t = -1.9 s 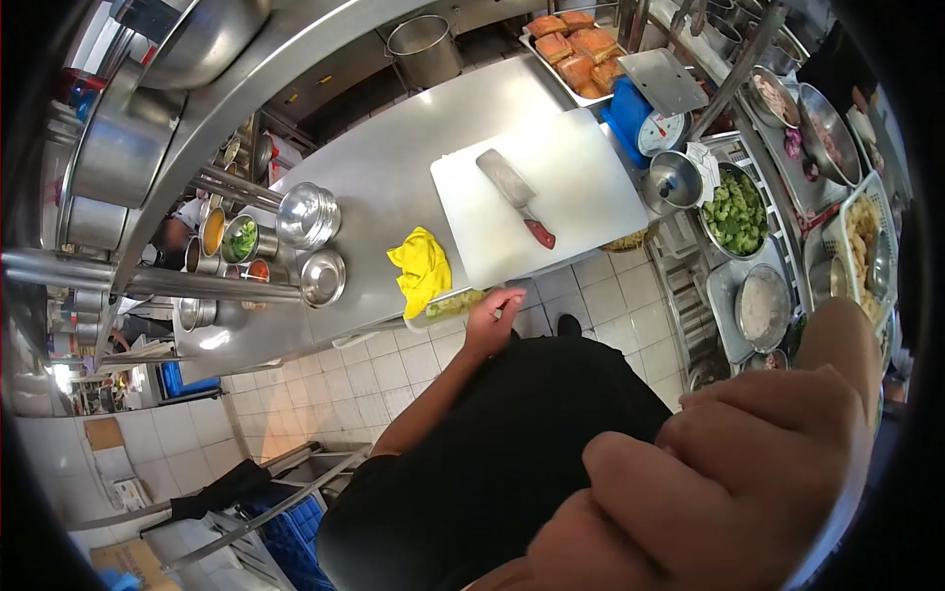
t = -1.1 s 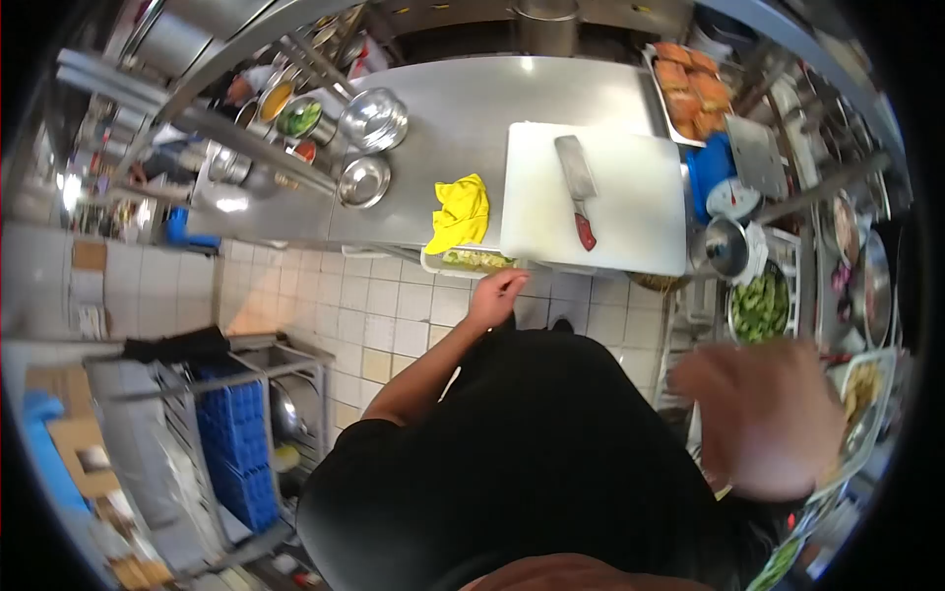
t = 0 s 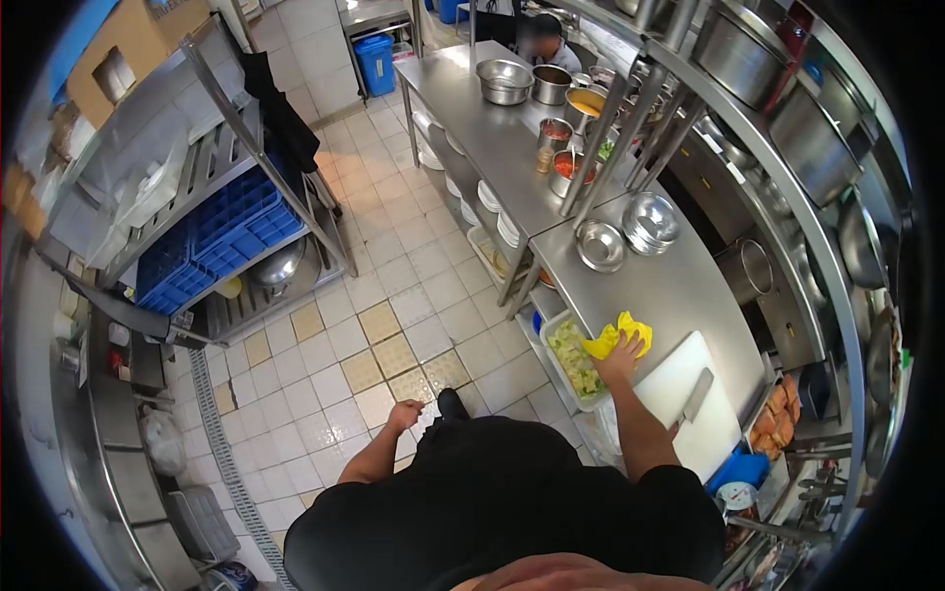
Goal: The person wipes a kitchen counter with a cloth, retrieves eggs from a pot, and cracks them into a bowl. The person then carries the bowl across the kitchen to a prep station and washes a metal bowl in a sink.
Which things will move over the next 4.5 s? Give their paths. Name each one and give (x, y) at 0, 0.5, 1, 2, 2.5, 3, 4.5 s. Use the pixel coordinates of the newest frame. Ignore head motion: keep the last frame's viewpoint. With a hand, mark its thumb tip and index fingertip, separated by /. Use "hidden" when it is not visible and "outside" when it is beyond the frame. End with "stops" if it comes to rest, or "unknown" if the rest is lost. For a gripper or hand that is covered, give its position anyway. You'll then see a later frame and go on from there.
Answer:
yellow cleaning cloth: (620, 337) (569, 287) (506, 197) (441, 113) (419, 89) (394, 67) (427, 75)
left hand: (419, 406)/(423, 409) (371, 385)/(374, 388) (384, 295)/(384, 301) (348, 207)/(347, 214) (342, 115)/(344, 121) (328, 122)/(328, 129) (350, 41)/(350, 46)
right hand: (590, 357)/(626, 330) (560, 300)/(561, 277) (504, 203)/(498, 175) (428, 110)/(430, 92) (408, 86)/(409, 72) (388, 62)/(386, 53) (419, 64)/(423, 66)

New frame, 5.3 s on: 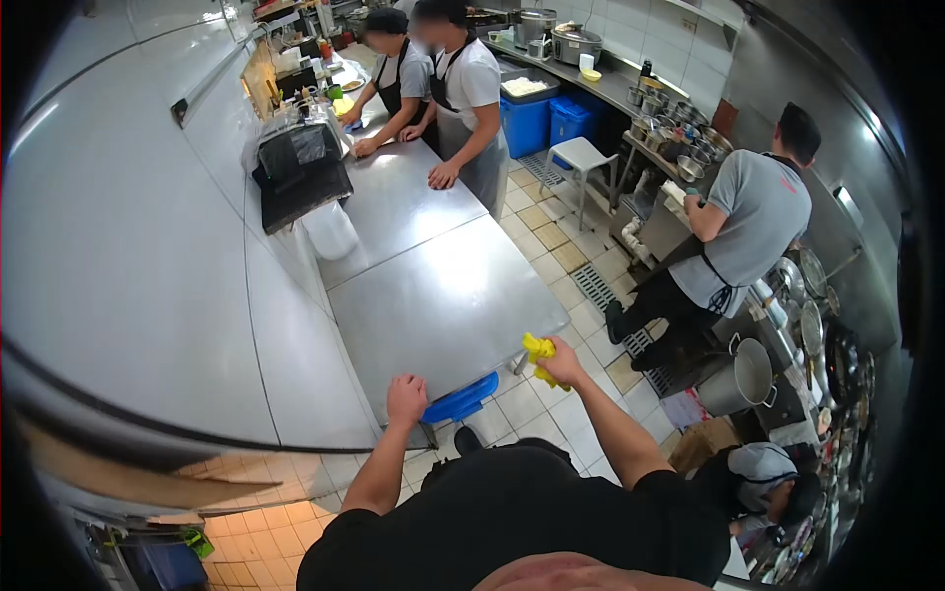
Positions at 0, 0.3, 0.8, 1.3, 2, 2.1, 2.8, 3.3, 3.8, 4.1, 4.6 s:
yellow cleaning cloth: (543, 359) (549, 300) (538, 273) (519, 252) (515, 250) (514, 252) (518, 284) (513, 281) (514, 279) (509, 274) (501, 266)
left hand: (424, 384)/(421, 383) (416, 372)/(413, 374) (406, 348)/(402, 349) (395, 343)/(390, 341) (396, 346)/(389, 340) (395, 344)/(389, 340) (384, 341)/(375, 333) stops
right hand: (540, 361)/(545, 340) (543, 304)/(564, 289) (529, 282)/(551, 270) (512, 261)/(528, 246) (509, 261)/(523, 244) (509, 264)/(523, 245) (511, 303)/(518, 278) (505, 300)/(511, 274) (507, 299)/(512, 273) unknown

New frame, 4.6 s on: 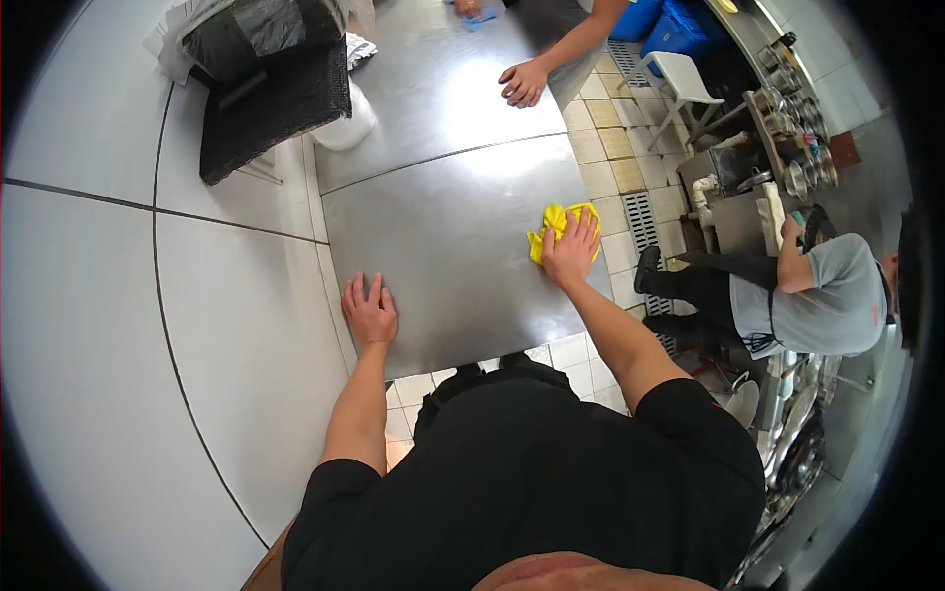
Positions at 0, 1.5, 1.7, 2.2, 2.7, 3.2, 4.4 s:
yellow cleaning cloth: (564, 232) (519, 148) (461, 193) (497, 315) (527, 216) (459, 243) (542, 255)
right hand: (550, 230)/(574, 212) (505, 146)/(520, 131) (444, 204)/(452, 173) (492, 344)/(486, 312) (514, 225)/(526, 198) (443, 261)/(450, 229) (533, 272)/(540, 242)

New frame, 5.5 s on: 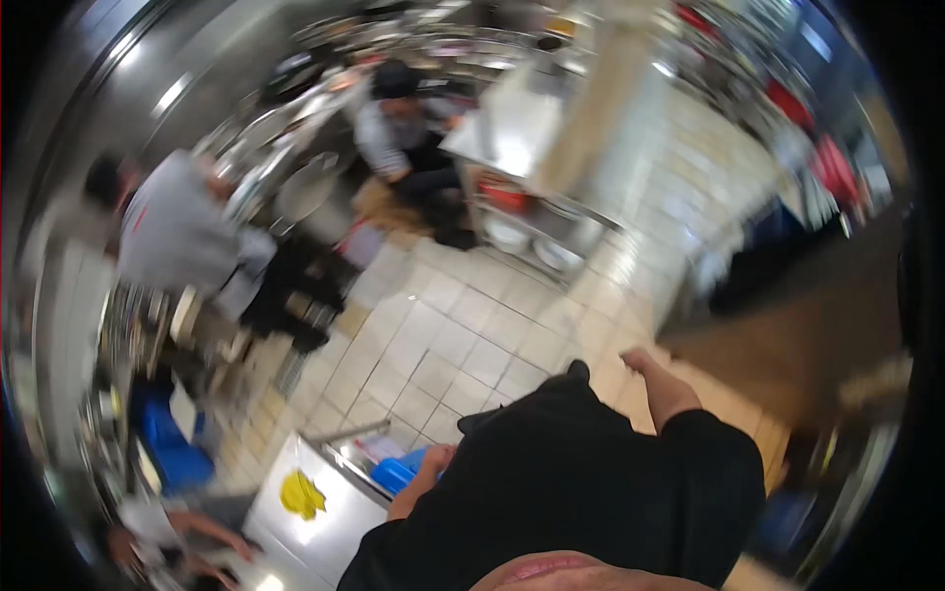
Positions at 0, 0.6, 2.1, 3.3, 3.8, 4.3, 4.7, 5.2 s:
domed steel pot lid: hidden hidden (783, 210) (771, 259) (779, 256) stops
left hand: (455, 450)/(452, 454) (619, 293)/(611, 296) (694, 113)/(689, 113) (778, 237)/(776, 239) (781, 272)/(773, 276) stops
right hand: (616, 358)/(624, 366) (692, 340)/(691, 344) (756, 176)/(752, 179) (755, 268)/(749, 272) (765, 283)/(762, 291) (763, 264)/(760, 270) (741, 278)/(734, 283) (742, 282)/(737, 290)

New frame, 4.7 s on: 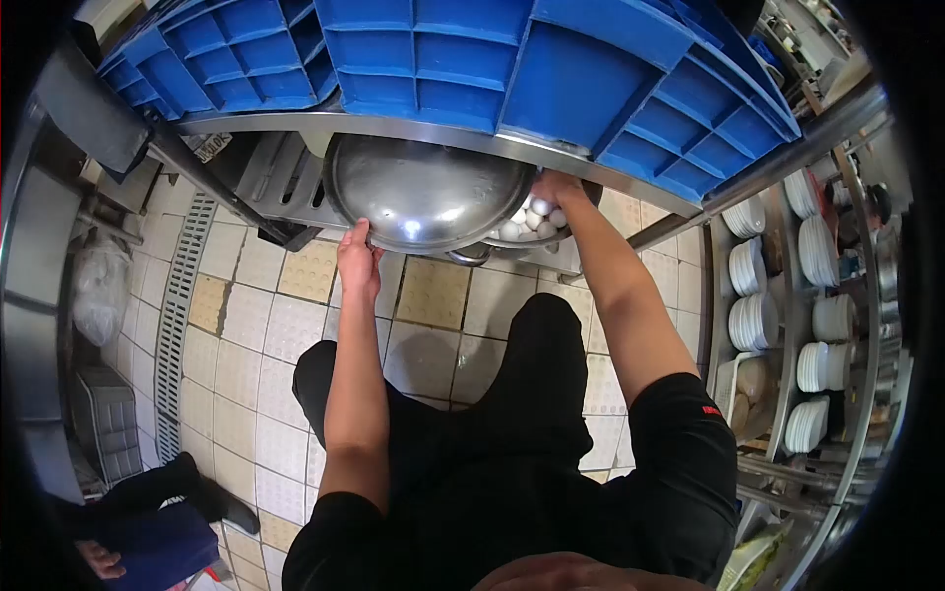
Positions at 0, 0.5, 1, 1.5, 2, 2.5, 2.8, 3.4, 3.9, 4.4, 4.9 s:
domed steel pot lid: (428, 191) (426, 193) (425, 194) (428, 195) (433, 197) (440, 197) (438, 198) (433, 194) (428, 194) (501, 199) (522, 204)
handful of white eggs: hidden hidden hidden (559, 178) (563, 172) (553, 180) (549, 181) (540, 184) (566, 181) (626, 285) (746, 383)
left hand: (363, 219)/(368, 218) (365, 220)/(368, 220) (370, 220)/(374, 221) (371, 219)/(374, 218) (371, 221)/(371, 218) (371, 220)/(376, 213) (370, 219)/(377, 213) (368, 219)/(373, 215) (360, 205)/(360, 199) (429, 191)/(399, 178) (358, 295)/(345, 283)
right hand: (528, 183)/(541, 176) (519, 179)/(536, 157) (518, 190)/(526, 184) (553, 155)/(545, 158) (587, 150)/(571, 142) (573, 149)/(558, 148) (534, 157)/(546, 145) (527, 163)/(538, 155) (567, 151)/(555, 156) (646, 273)/(617, 266) (762, 363)/(725, 367)

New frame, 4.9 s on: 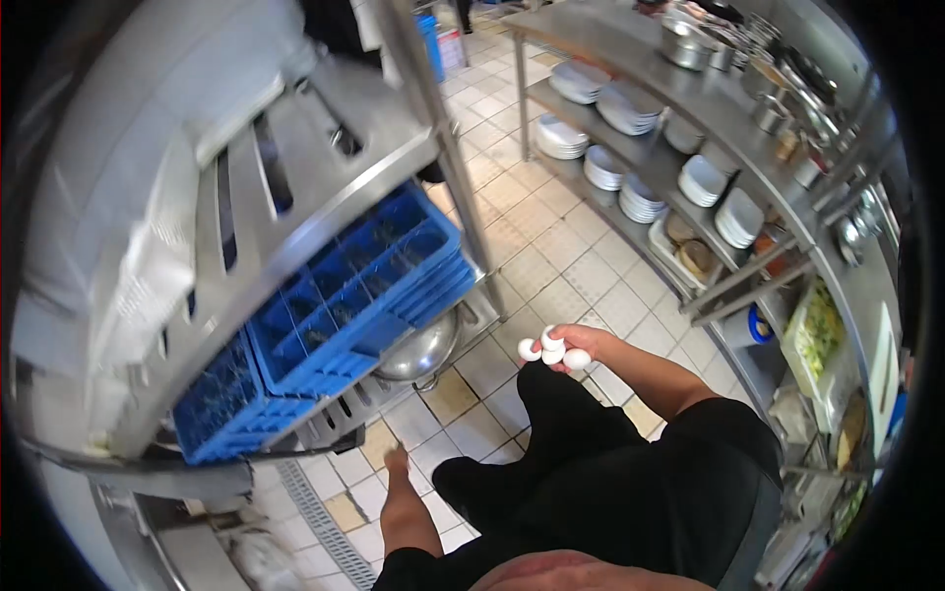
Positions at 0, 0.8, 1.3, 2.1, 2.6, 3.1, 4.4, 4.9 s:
handful of white eggs: (554, 350) (723, 168) (631, 37) outside outside outside (658, 212) (711, 428)
single white egg: hidden hidden hidden hidden hidden outside (677, 180) (710, 226)
left hand: (405, 441)/(396, 441) (567, 256)/(563, 266) (525, 112)/(522, 122) (409, 106)/(405, 115) outside outside (692, 190)/(690, 198) (722, 220)/(722, 225)
right hand: (551, 337)/(537, 354) (723, 151)/(705, 167) (637, 27)/(617, 38) outside outside outside (686, 223)/(674, 218) (732, 428)/(718, 423)

